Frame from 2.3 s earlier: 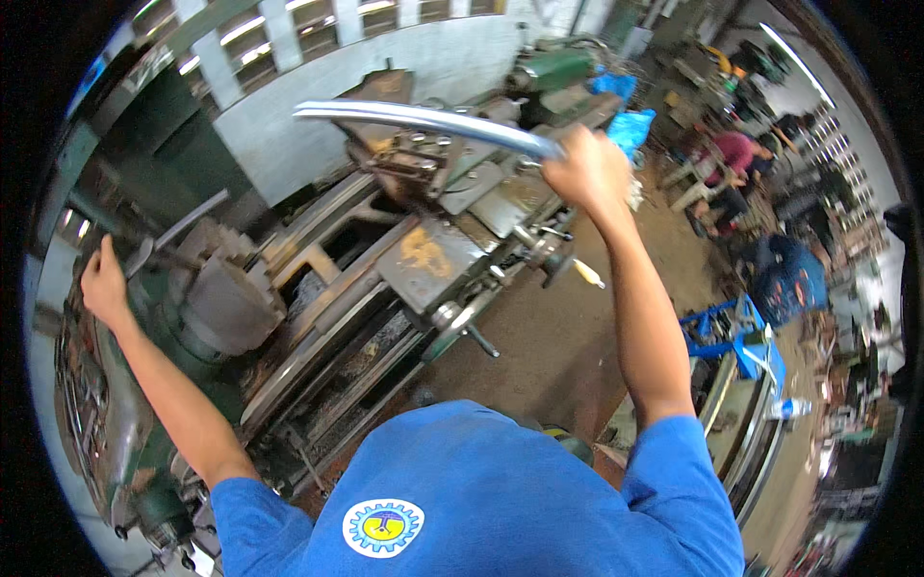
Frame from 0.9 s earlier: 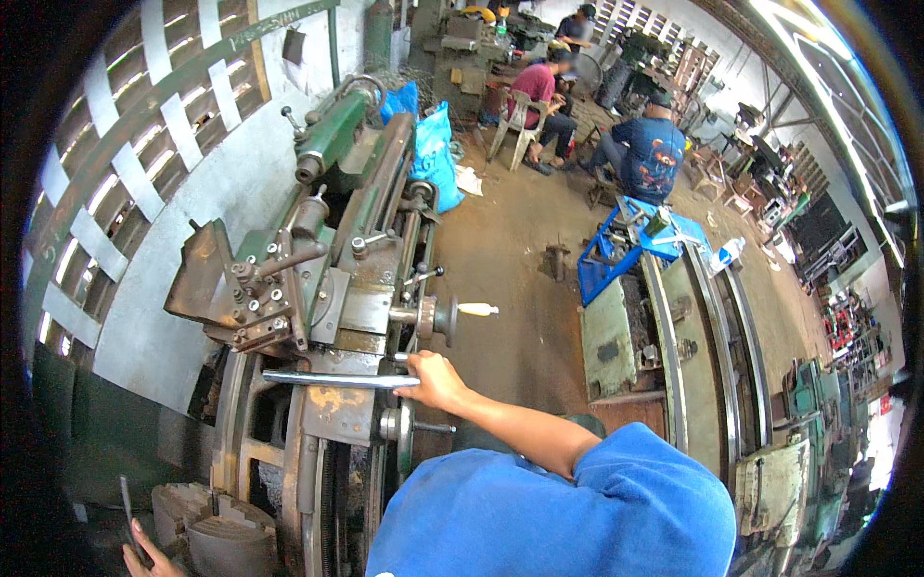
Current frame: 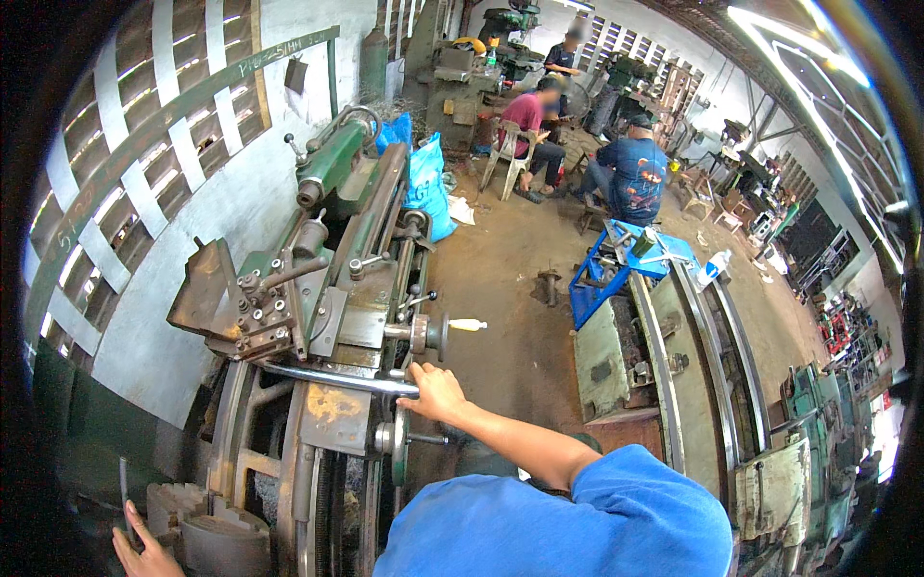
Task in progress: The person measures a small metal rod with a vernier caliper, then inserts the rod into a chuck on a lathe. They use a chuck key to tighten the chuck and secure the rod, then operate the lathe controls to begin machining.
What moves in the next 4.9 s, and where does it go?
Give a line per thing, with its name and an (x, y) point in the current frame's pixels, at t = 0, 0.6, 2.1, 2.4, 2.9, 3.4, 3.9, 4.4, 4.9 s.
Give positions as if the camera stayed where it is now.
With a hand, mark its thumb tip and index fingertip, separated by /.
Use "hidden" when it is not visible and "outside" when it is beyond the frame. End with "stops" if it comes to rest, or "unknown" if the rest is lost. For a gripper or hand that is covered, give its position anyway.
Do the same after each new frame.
T-handle chuck key: (130, 519) (130, 519) outside (321, 552) (382, 491) (370, 508) (338, 507) (349, 506) (397, 496)
left hand: (133, 505)/(113, 520) (127, 509)/(113, 524) outside (377, 531)/(363, 545) (117, 455)/(103, 472) (165, 495)/(143, 493) (344, 569)/(326, 566) outside outside/(371, 564)
right hand: (401, 401)/(417, 376) (408, 399)/(416, 372) (409, 511)/(396, 493) (405, 526)/(344, 503) (411, 471)/(431, 459) (411, 464)/(420, 470) (384, 460)/(396, 465) (387, 464)/(395, 468) (387, 409)/(388, 411)

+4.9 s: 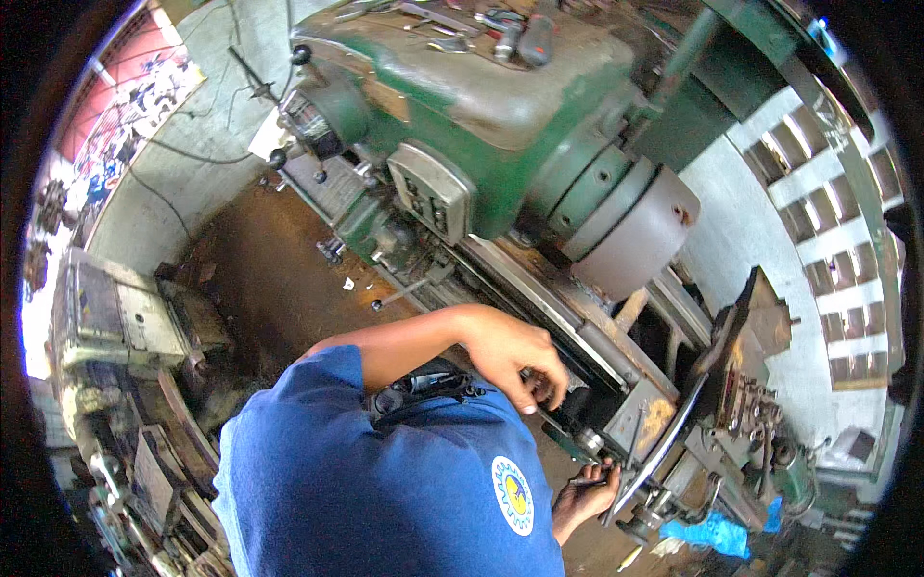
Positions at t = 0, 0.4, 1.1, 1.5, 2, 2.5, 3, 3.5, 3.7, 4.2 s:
shiny steel pipe: (660, 447) (660, 447) (660, 447) (660, 447) (660, 447) (660, 447) (681, 420) (663, 441) (665, 436) (666, 430)
T-handle chuck key: (589, 473) (632, 432) (667, 413) (668, 411) (666, 408) (662, 407) (647, 421) stops
ball-tipped lathe control lever: (403, 291) (403, 291) (403, 291) (403, 291) (403, 291) (403, 291) (391, 290) (395, 277) stops
left hand: (529, 418)/(545, 406) (282, 39)/(286, 45) (397, 175)/(379, 157) (406, 211)/(399, 212) (406, 187)/(394, 174) (387, 194)/(376, 190) (377, 326)/(368, 298) (372, 294)/(360, 287) (378, 289)/(365, 282) (383, 289)/(368, 281)
right hand: (621, 467)/(617, 465) (637, 431)/(633, 427) (647, 413)/(671, 414) (637, 406)/(664, 413) (644, 418)/(671, 424) (652, 433)/(668, 437) (666, 432)/(672, 433) (632, 448)/(652, 452) (631, 446)/(663, 458) (636, 444)/(663, 454)

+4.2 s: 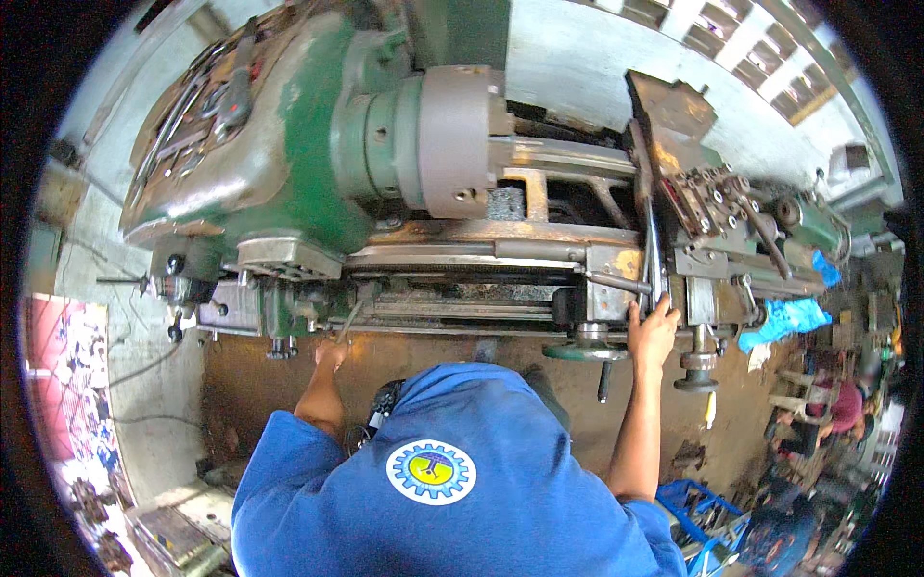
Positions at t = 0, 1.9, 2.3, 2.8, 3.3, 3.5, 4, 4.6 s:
shiny steel pipe: (654, 274) (673, 272) (671, 268) (667, 263) (667, 263) (668, 264) (661, 278) (667, 283)
ball-tipped lathe control lever: (348, 322) (371, 328) (371, 323) (353, 335) (353, 335) (353, 335) (353, 335) (365, 334)
left hand: (348, 342)/(334, 345) (366, 355)/(361, 356) (361, 348)/(358, 350) (293, 291)/(270, 282) (277, 270)/(262, 263) (279, 270)/(262, 267) (310, 316)/(310, 313) (377, 360)/(360, 361)
right hand: (637, 306)/(671, 297) (652, 301)/(689, 288) (650, 301)/(683, 287) (649, 300)/(681, 284) (647, 302)/(683, 285) (648, 304)/(680, 287) (641, 307)/(676, 292) (646, 298)/(680, 285)

